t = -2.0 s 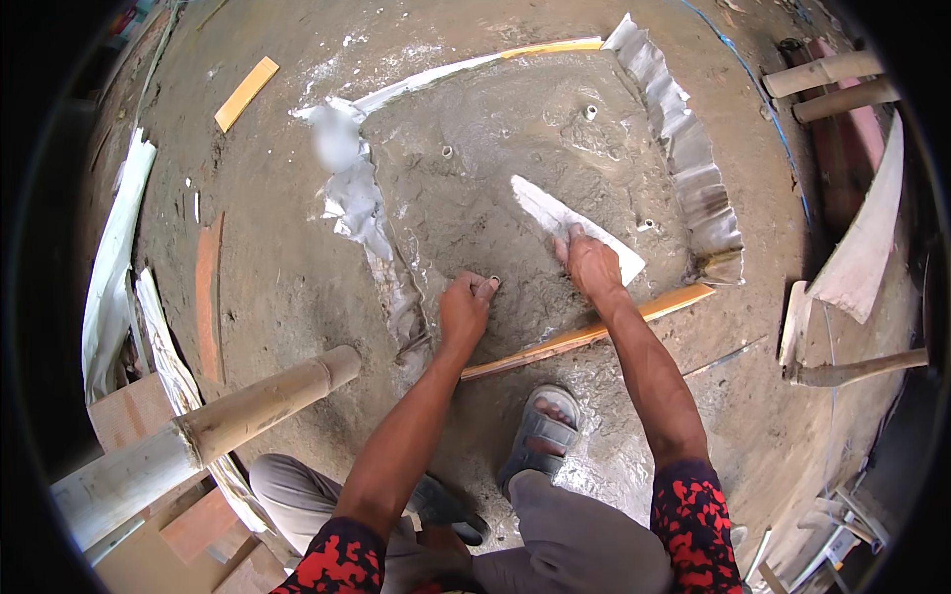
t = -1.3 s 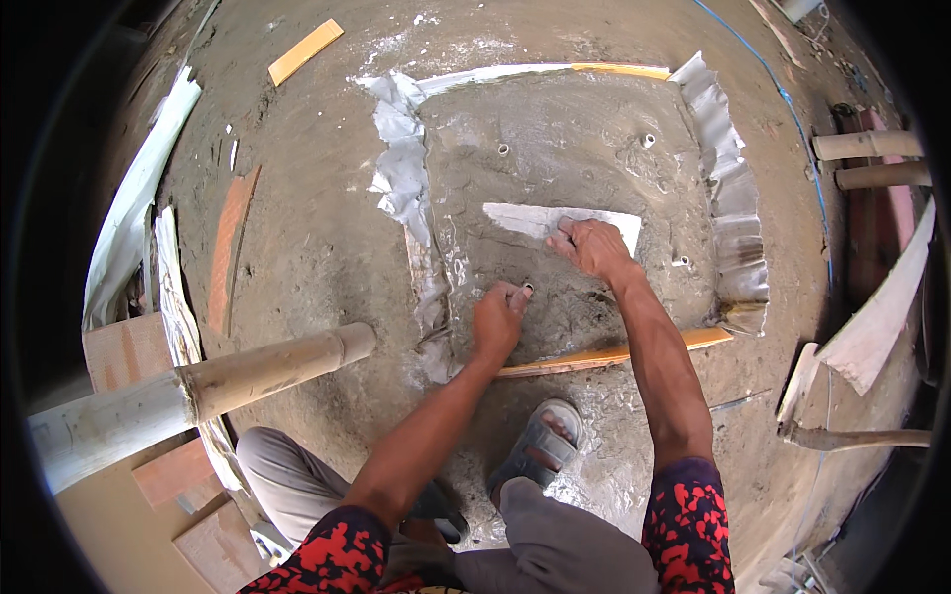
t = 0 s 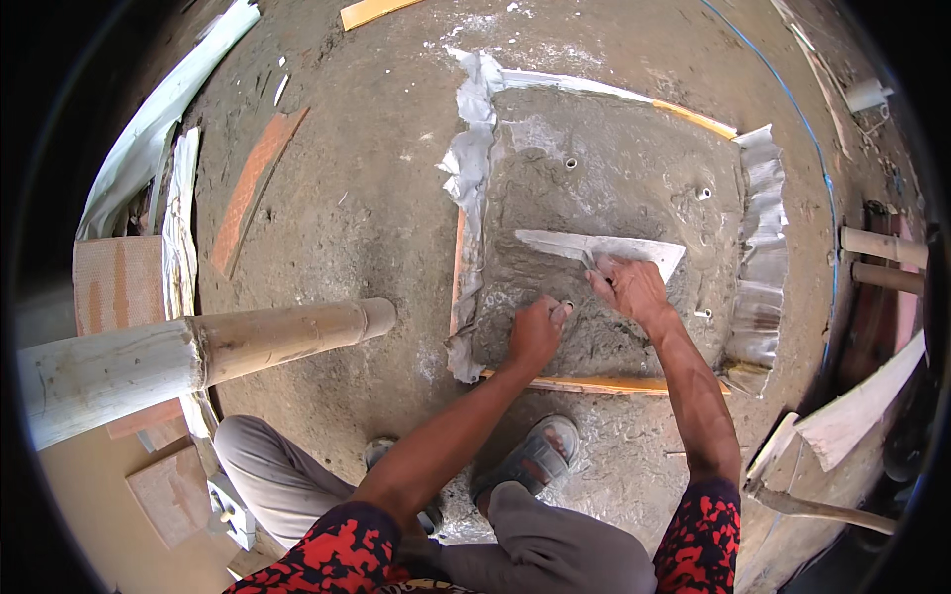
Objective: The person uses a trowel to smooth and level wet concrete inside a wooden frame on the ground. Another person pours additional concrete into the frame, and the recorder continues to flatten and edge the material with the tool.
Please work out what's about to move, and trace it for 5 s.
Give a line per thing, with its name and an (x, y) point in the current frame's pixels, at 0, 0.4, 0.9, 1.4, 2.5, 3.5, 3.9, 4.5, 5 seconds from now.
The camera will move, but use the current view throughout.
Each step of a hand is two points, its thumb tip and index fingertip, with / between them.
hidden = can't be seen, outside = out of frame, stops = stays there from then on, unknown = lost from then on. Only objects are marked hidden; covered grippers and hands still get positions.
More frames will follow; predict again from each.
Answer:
pointed metal trowel: (609, 252) (604, 265) (666, 345) (592, 354) (707, 408) (717, 409) (725, 416) (708, 332) (730, 296)
left hand: (566, 308)/(557, 314) (563, 307)/(553, 316) (559, 291)/(547, 294) (565, 289)/(566, 288) (557, 296)/(556, 290) (558, 290)/(555, 278) (553, 279)/(549, 268) (430, 347)/(429, 339) (162, 481)/(120, 472)
right hand: (588, 281)/(600, 274) (590, 291)/(599, 284) (651, 374)/(663, 375) (582, 384)/(586, 377) (688, 413)/(692, 417) (687, 398)/(690, 409) (701, 410)/(704, 415) (677, 327)/(682, 327) (698, 292)/(700, 298)

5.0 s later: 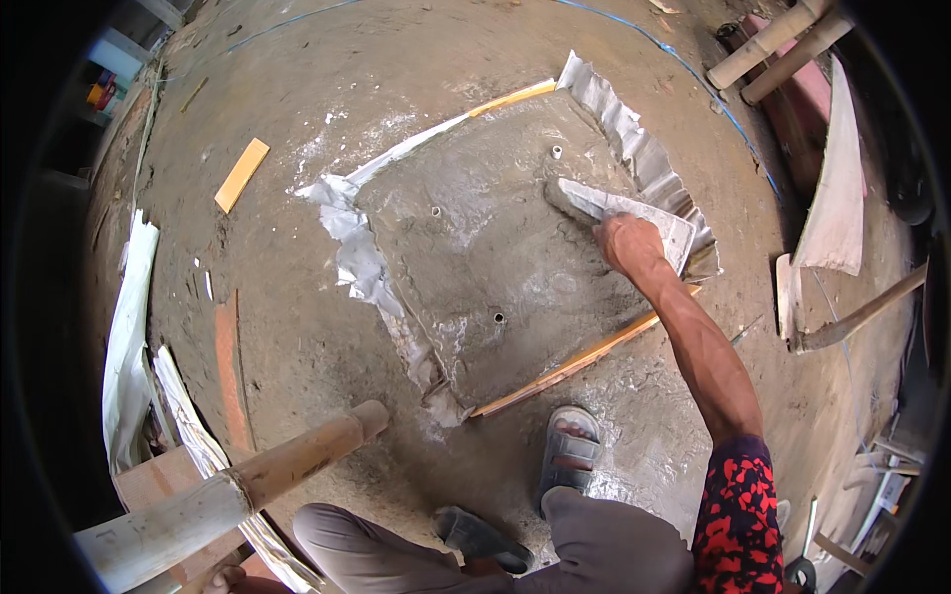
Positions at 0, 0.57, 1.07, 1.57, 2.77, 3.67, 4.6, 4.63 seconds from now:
pointed metal trowel: (627, 214) (571, 201) (610, 125) (640, 194) (628, 425) (605, 377) (645, 292) (644, 288)
left hand: (249, 584)/(216, 586) (152, 540)/(132, 536) (146, 550)/(133, 539) (151, 553)/(137, 540) (171, 502)/(128, 503) (161, 504)/(131, 512) (156, 505)/(126, 503) (156, 504)/(125, 504)
right hand: (595, 233)/(605, 235) (551, 228)/(556, 213) (601, 148)/(601, 150) (625, 213)/(628, 213) (631, 433)/(643, 427) (612, 378)/(617, 379) (614, 297)/(625, 292) (610, 292)/(621, 287)

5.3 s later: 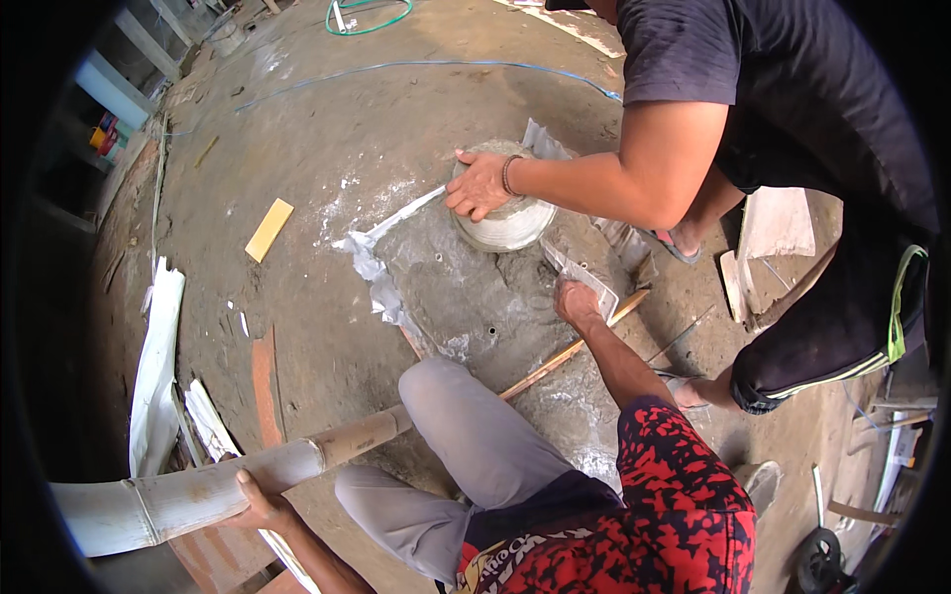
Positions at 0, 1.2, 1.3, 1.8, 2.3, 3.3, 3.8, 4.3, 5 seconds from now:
pointed metal trowel: (582, 279) (607, 239) (593, 233) (617, 262) (616, 284) (648, 277) (630, 255) (629, 269) (650, 322)
right hand: (563, 289)/(569, 285) (580, 251)/(586, 251) (573, 244)/(580, 245) (614, 255)/(622, 256) (604, 286)/(613, 289) (626, 284)/(632, 284) (620, 260)/(629, 262) (620, 268)/(627, 272) (641, 315)/(648, 325)

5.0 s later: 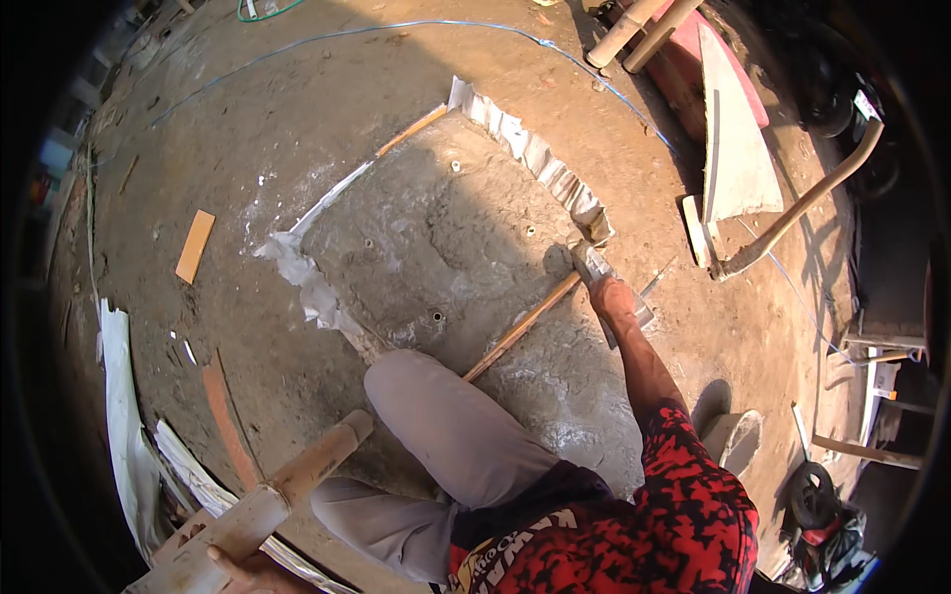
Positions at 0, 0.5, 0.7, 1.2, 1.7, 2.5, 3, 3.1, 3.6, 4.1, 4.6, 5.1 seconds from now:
pointed metal trowel: (606, 285) (572, 280) (521, 264) (555, 304) (542, 292) (512, 234) (442, 270) (473, 247) (464, 237) (437, 271) (459, 249) (469, 237)
left hand: (206, 541)/(185, 564) (208, 545)/(185, 557) (210, 541)/(187, 556) (208, 544)/(184, 560) (207, 548)/(189, 562) (215, 556)/(195, 565) (216, 563)/(199, 562) (218, 563)/(197, 567) stops
right hand: (596, 279)/(604, 287) (564, 277)/(573, 281) (527, 261)/(535, 269) (554, 296)/(566, 303) (549, 290)/(554, 301) (517, 222)/(518, 234) (460, 246)/(459, 262) (486, 238)/(480, 254) (470, 229)/(472, 244) (437, 259)/(444, 265) (444, 253)/(458, 254) (467, 228)/(473, 236)

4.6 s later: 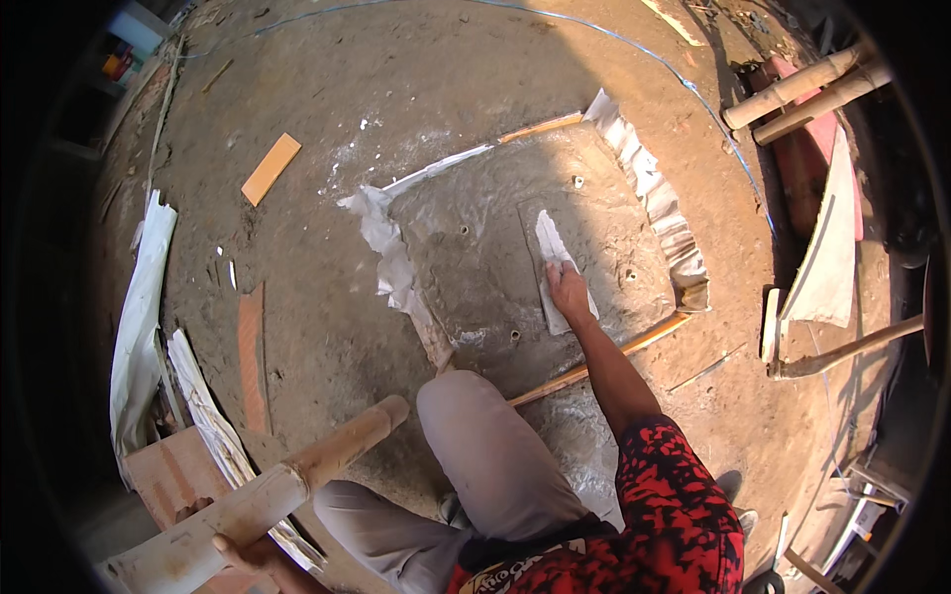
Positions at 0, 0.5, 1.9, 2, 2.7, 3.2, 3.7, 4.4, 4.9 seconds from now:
pointed metal trowel: (559, 267) (570, 258) (604, 355) (619, 348) (562, 255) (565, 312) (562, 297) (590, 282) (581, 254)
left hand: (210, 536)/(182, 513) (214, 532)/(184, 514) (411, 452)/(393, 441) (474, 390)/(467, 372) (519, 333)/(514, 328) (517, 329)/(511, 327) (512, 325)/(508, 324) stops
right hand: (543, 267)/(554, 272) (572, 249)/(573, 257) (613, 361)/(620, 356) (625, 353)/(632, 352) (567, 243)/(574, 246) (566, 309)/(574, 310) (567, 302)/(574, 301) (593, 279)/(587, 293) (587, 250)/(585, 264)

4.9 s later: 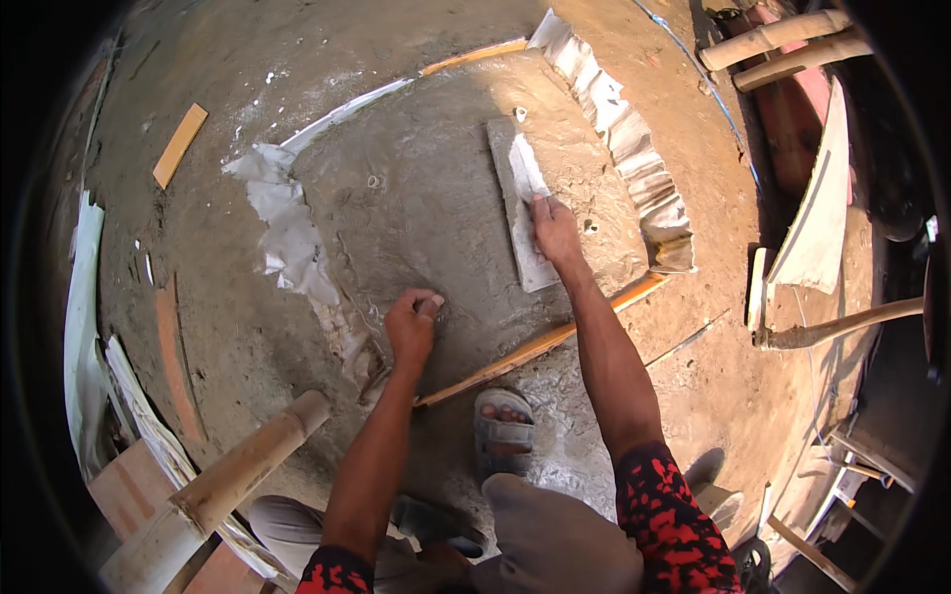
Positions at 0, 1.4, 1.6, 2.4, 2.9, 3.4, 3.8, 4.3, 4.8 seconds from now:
pointed metal trowel: (526, 203) (531, 279) (536, 291) (541, 290) (525, 313) (607, 283) (544, 303) (589, 303) (697, 295)
right hand: (533, 198)/(532, 216) (526, 274)/(542, 280) (537, 292)/(554, 293) (546, 293)/(561, 295) (520, 330)/(539, 326) (600, 292)/(620, 289) (533, 316)/(546, 317) (574, 316)/(587, 315) (696, 303)/(708, 310)

